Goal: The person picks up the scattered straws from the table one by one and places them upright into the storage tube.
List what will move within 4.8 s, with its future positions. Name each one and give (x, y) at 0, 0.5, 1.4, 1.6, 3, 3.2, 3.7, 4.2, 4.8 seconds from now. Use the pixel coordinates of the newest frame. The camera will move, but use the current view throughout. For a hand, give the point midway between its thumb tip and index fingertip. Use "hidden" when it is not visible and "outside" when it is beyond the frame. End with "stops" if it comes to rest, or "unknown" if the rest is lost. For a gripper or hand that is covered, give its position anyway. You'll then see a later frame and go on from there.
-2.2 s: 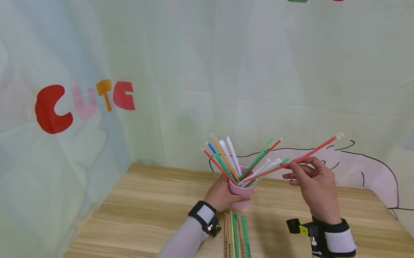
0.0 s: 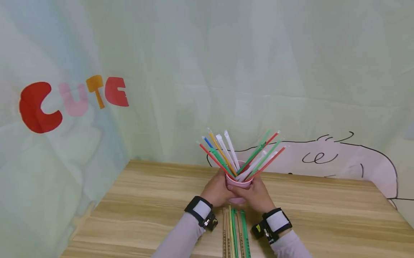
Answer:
brown paper-wrapped straw: (224, 235) (224, 235) (224, 235) (224, 235) (199, 165) (203, 156) (217, 164) (221, 165) (222, 163)
left hand: (231, 177) (228, 175) (217, 221) (217, 222) (179, 152) (183, 146) (203, 156) (214, 165) (236, 173)

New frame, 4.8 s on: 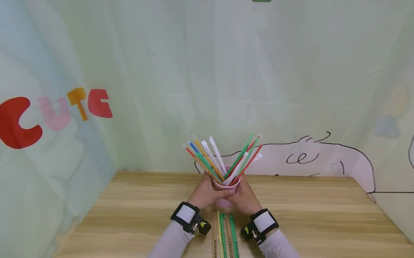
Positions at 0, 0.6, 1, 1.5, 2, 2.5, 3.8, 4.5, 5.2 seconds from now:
green wrapped straw: (234, 237) (234, 237) (234, 237) (234, 237) (234, 237) (234, 242) (248, 168) (241, 173) (241, 172)
right hand: (215, 179) (217, 179) (217, 181) (216, 181) (229, 226) (225, 242) (242, 163) (235, 176) (222, 179)

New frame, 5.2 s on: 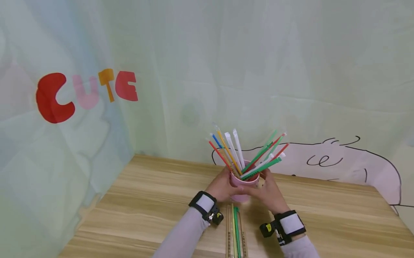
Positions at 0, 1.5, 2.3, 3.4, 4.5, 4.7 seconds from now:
brown paper-wrapped straw: (229, 234) (229, 234) (223, 232) (213, 166) (228, 166) (229, 167)
left hand: (237, 174) (226, 175) (220, 212) (194, 143) (216, 153) (217, 156)
right hand: (240, 173) (232, 171) stops

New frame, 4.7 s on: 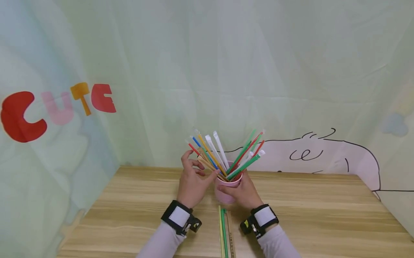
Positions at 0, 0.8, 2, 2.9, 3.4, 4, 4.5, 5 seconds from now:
brown paper-wrapped straw: (230, 236) (230, 236) (230, 236) (229, 238) (241, 230) (266, 196) (271, 152) (252, 159)
left hand: (199, 160) (226, 175) (224, 175) stops
right hand: (217, 173) (220, 174) (226, 185) (222, 245) (231, 230) (260, 187) (260, 150) (242, 159)

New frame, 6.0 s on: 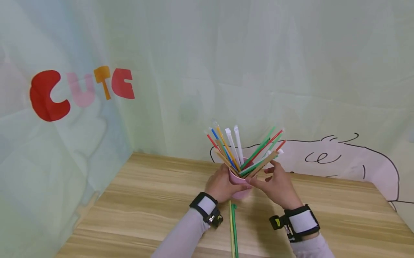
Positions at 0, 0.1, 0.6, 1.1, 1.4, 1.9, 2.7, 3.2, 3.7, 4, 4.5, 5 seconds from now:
yellow wrapped straw: (232, 230) (232, 230) (232, 230) (232, 230) (232, 230) (232, 230) (219, 222) (203, 190) (207, 148) (216, 156) (221, 158) (223, 159)
left hand: (235, 172) (235, 172) (234, 174) (234, 175) (229, 171) (222, 210) (214, 204) (189, 164) (191, 140) (202, 148) (210, 153) (214, 162)
right hand: (249, 169) (245, 169) (227, 170) (227, 170) (227, 170) (228, 170) (230, 168) (228, 170) stops

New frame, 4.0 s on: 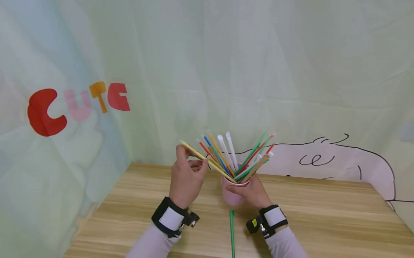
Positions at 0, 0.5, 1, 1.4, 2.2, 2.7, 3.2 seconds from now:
yellow wrapped straw: (208, 161) (215, 163) stops
left hand: (194, 155) (203, 159) (208, 167) (220, 173) (237, 176) (234, 175) (232, 174)
right hand: (222, 176) (222, 175) (222, 175) (221, 176) (225, 177) (225, 179) (234, 202)

